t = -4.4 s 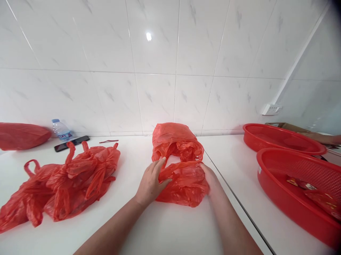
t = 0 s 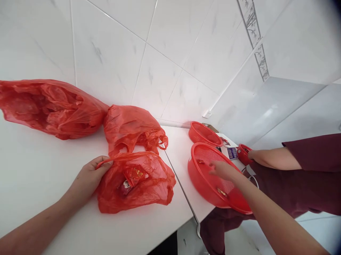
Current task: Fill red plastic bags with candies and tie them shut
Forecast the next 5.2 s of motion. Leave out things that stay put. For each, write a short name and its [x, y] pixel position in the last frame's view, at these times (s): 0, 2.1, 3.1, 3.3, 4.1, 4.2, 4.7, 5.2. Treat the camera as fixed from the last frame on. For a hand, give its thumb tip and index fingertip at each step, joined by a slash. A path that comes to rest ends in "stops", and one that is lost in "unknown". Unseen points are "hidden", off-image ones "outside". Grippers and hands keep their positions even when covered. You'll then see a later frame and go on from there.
red plastic bag: [136, 183] [138, 184] [133, 180] [136, 174] [111, 211] [120, 195] [135, 185] [133, 189]
handful of small wrapped candies: [222, 192] [191, 156] [144, 179] hidden hidden hidden hidden hidden
left hand: [115, 161]/[114, 167] [118, 165]/[115, 169] [113, 149]/[110, 151] [126, 122]/[124, 123] [140, 135]/[147, 120] [131, 135]/[136, 125] [124, 152]/[124, 154] [122, 155]/[118, 160]
right hand: [208, 170]/[209, 166] [187, 163]/[182, 158] [173, 172]/[173, 161] [186, 154]/[182, 146] [115, 145]/[120, 149] [123, 141]/[126, 148] [146, 145]/[131, 150] [136, 158]/[129, 158]

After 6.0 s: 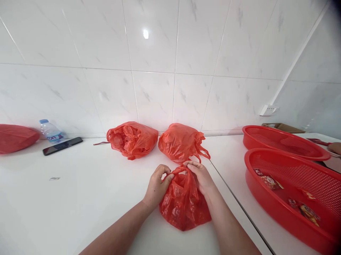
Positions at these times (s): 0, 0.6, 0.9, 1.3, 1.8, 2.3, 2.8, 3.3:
red plastic bag: [184, 200] [197, 198] [200, 203] [153, 198] [66, 185] [92, 173] stops
left hand: [171, 174]/[170, 177] [176, 198]/[170, 203] [176, 206]/[183, 177] [125, 197]/[142, 186] [50, 193]/[47, 184] [132, 180]/[137, 164] [181, 149]/[187, 136] [180, 153]/[183, 140]
right hand: [187, 165]/[182, 164] [197, 162]/[194, 161] [201, 161]/[202, 158] [189, 164]/[186, 164] [194, 157]/[195, 153] [190, 151]/[199, 140] [190, 153]/[191, 145] [192, 161]/[190, 151]

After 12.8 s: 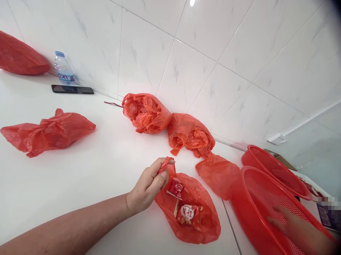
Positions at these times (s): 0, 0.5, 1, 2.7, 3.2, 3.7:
red plastic bag: [188, 208] [190, 209] [190, 208] [185, 203] [186, 200] [184, 205]
handful of mixed wrapped candies: hidden hidden [263, 208] [166, 189] stops

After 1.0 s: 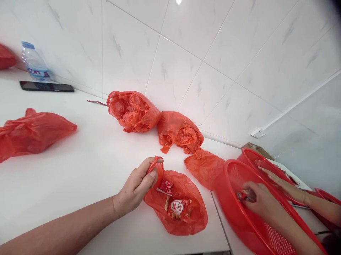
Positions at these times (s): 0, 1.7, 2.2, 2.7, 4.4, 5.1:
red plastic bag: [177, 203] [173, 198] [174, 195] [172, 201] [191, 197] [186, 207]
handful of mixed wrapped candies: [245, 195] [155, 187] [155, 187] [155, 187] hidden hidden
left hand: [154, 170]/[163, 162] [155, 172]/[161, 162] [156, 172]/[162, 162] [154, 170]/[160, 161] [209, 174]/[206, 172] [190, 185]/[192, 187]

